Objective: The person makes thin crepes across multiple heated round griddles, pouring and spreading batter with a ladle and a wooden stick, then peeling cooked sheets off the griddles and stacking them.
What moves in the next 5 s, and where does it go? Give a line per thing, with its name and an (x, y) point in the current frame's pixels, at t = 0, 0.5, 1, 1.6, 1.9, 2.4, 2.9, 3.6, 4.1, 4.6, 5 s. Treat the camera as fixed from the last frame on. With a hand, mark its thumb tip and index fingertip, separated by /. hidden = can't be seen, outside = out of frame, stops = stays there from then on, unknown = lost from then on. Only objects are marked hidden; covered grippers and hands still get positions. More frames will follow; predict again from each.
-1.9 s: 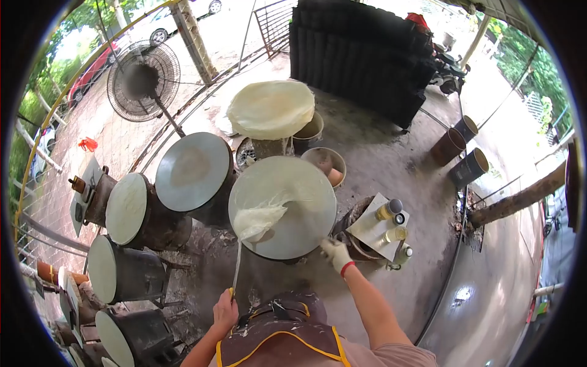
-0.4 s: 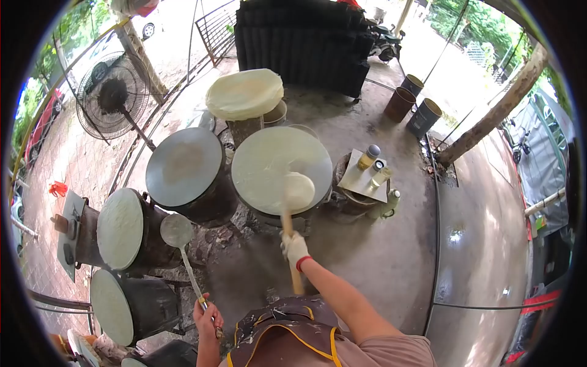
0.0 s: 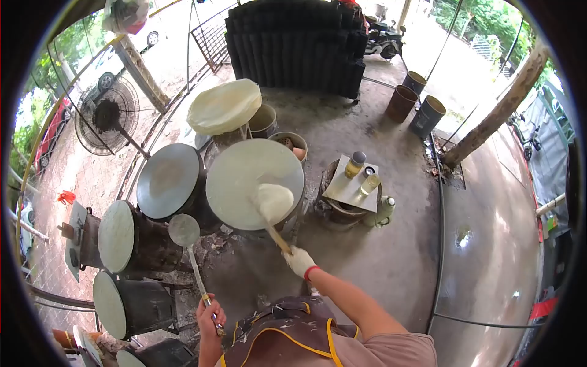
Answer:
long-handled metal ladle: (193, 258) (217, 245) (212, 238) (232, 239) (239, 248) (245, 216) (233, 214) (159, 163) (146, 160) (139, 164) (128, 178)
flat wooden spreading stick: (280, 241) (301, 231) (301, 216) (288, 185) (281, 185) (284, 228) (281, 216) (194, 183) (181, 179) (165, 178) (153, 173)
left hand: (213, 304)/(212, 296) (235, 291)/(236, 283) (224, 287)/(223, 280) (240, 279)/(241, 274) (245, 279)/(248, 277) (260, 241)/(258, 242) (235, 246)/(238, 243) (160, 187)/(160, 187) (137, 183)/(139, 179) (130, 191)/(130, 182) (119, 204)/(120, 191)
right hand: (285, 252)/(291, 252) (310, 239)/(313, 239) (301, 220)/(304, 213) (295, 193)/(295, 189) (292, 193)/(290, 191) (289, 231)/(288, 231) (292, 222)/(289, 218) (193, 195)/(196, 193) (174, 187)/(182, 185) (163, 183)/(167, 182) (154, 178)/(157, 178)

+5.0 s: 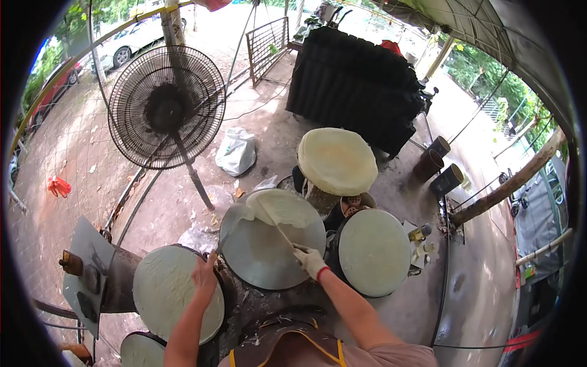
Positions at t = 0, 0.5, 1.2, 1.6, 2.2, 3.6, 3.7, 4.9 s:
long-handled metal ladle: (227, 234) (219, 257) (207, 272) (209, 310) (218, 327) outside outside (297, 335)
flat wooden spreading stick: (289, 240) (307, 233) (301, 220) (290, 221) (292, 246) (265, 311) (255, 314) (335, 274)
left hand: (209, 270)/(213, 252) (204, 296)/(205, 279) (235, 309)/(229, 300) (244, 334)/(234, 328) (257, 346)/(247, 340) outside outside (322, 366)/(320, 364)
right hand: (296, 250)/(293, 247) (305, 246)/(303, 241) (300, 230)/(297, 230) (295, 228)/(295, 231) (308, 238)/(313, 241) (256, 321)/(258, 321) (251, 320)/(257, 319) (338, 281)/(336, 281)

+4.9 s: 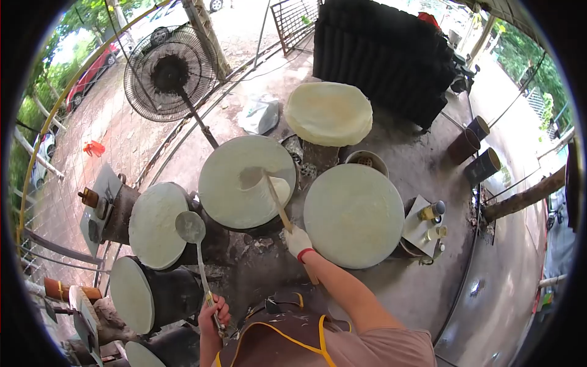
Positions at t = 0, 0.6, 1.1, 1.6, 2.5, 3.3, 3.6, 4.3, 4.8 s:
long-handled metal ladle: (200, 257) (185, 251) (193, 247) (212, 253) (197, 228) (124, 340) (119, 350) (115, 346) (108, 311)
flat wooden spreading stick: (286, 222) (272, 205) (279, 213) (275, 192) (265, 227) (129, 263) (132, 275) (125, 260) (169, 201)
thin round crepe: (131, 294) (131, 294) (131, 294) (131, 294) (131, 294) (131, 294) (132, 297) (128, 291) (154, 230)
left hand: (214, 304)/(215, 301) (195, 297)/(195, 292) (201, 287)/(200, 283) (218, 283)/(217, 285) (206, 259)/(205, 262) (137, 349)/(137, 349) (129, 357)/(129, 357) (124, 354)/(124, 354) (115, 324)/(115, 322)
right hand: (285, 229)/(289, 231) (277, 216)/(279, 208) (275, 213)/(279, 209) (277, 198)/(277, 197) (268, 232)/(268, 225) (132, 272)/(138, 270) (133, 283)/(140, 280) (128, 274)/(134, 271) (170, 214)/(177, 210)

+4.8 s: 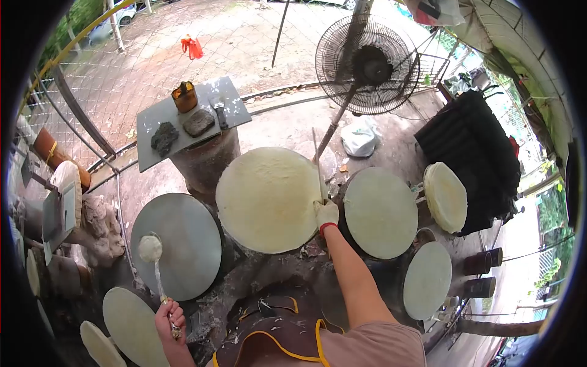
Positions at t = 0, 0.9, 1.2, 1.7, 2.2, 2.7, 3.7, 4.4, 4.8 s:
long-handled metal ladle: (159, 277) (166, 275) (158, 279) (152, 297) (152, 299) (150, 310) (154, 296) (179, 283) (188, 283)
flat wooden spreading stick: (321, 188) (331, 199) (234, 238) (239, 217) (242, 240) (226, 227) (240, 245) (322, 194) (316, 203)
thin round crepe: (269, 199) (270, 199) (267, 198) (267, 198) (267, 198) (266, 201) (270, 207) (264, 218) (261, 221)
thin round crepe: hidden hidden hidden hidden hidden hidden (273, 205) (263, 217) (259, 220)
left hand: (167, 302)/(168, 300) (173, 298)/(175, 300) (168, 306)/(169, 304) (165, 319)/(166, 318) (166, 323)/(165, 321) (166, 331)/(165, 330) (164, 317)/(165, 318) (185, 307)/(185, 307) (195, 309)/(195, 311)
right hand: (316, 202)/(321, 202) (324, 208)/(327, 203) (243, 248)/(243, 233) (254, 219)/(256, 218) (254, 238)/(255, 236) (231, 239)/(236, 221) (253, 241)/(255, 240) (318, 210)/(327, 207) (314, 219)/(320, 217)

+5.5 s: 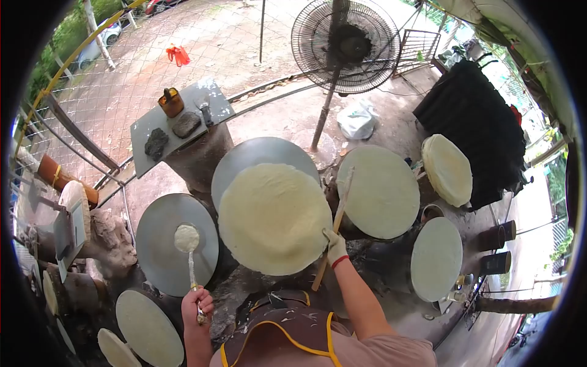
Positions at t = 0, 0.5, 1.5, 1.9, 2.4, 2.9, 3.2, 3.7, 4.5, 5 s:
long-handled metal ladle: (192, 264) (249, 245) (356, 213) (345, 253) outside outside outside outside outside outside
flat wooden spreading stick: (336, 228) (441, 170) (446, 170) (414, 171) outside outside outside outside outside outside
thin round crepe: (274, 218) (396, 203) (462, 166) hidden hidden hidden hidden hidden hidden hidden
thin round crepe: (274, 218) (384, 206) (447, 168) stops
left hand: (198, 289)/(199, 289) (255, 270)/(253, 274) (357, 239)/(358, 244) (360, 275)/(360, 279) outside outside outside outside outside outside
right hand: (323, 229)/(325, 227) (435, 183)/(427, 181) (451, 178)/(451, 176) (419, 182)/(417, 172) outside (246, 317)/(247, 316) (227, 273)/(227, 274) (227, 266)/(226, 267) (226, 270)/(226, 271) (241, 266)/(240, 269)

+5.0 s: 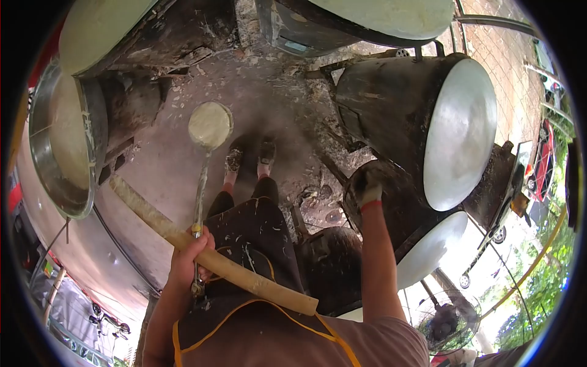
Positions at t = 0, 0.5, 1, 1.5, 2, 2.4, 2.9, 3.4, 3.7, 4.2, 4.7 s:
long-handled metal ladle: (203, 179) (185, 196) (64, 266) (58, 201) hidden hidden hidden (440, 339) (444, 305) (444, 275) (465, 256)
flat wooden spreading stick: (209, 259) (201, 277) (93, 263) (53, 157) (32, 189) hidden (103, 218) (389, 307) (397, 311) (411, 292) (410, 281)
left hand: (202, 236)/(204, 238) (201, 264)/(208, 265) (93, 298)/(102, 301) (71, 222)/(74, 224) (26, 211)/(30, 224) unknown
right hand: (370, 172)/(367, 168) (241, 276)/(231, 239) (114, 290)/(96, 256) (55, 162)/(59, 149) (27, 190)/(35, 183) unknown

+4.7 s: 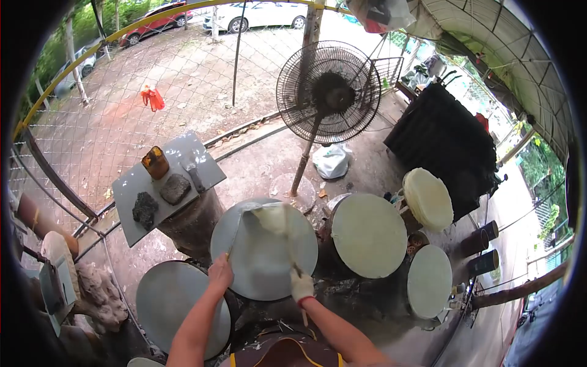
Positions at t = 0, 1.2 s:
long-handled metal ladle: (235, 234) (204, 263)
flat wooden spreading stick: (294, 261) (267, 256)
left hand: (227, 264)/(225, 258) (211, 307)/(209, 298)
right hand: (294, 267)/(296, 265) (278, 260)/(277, 259)

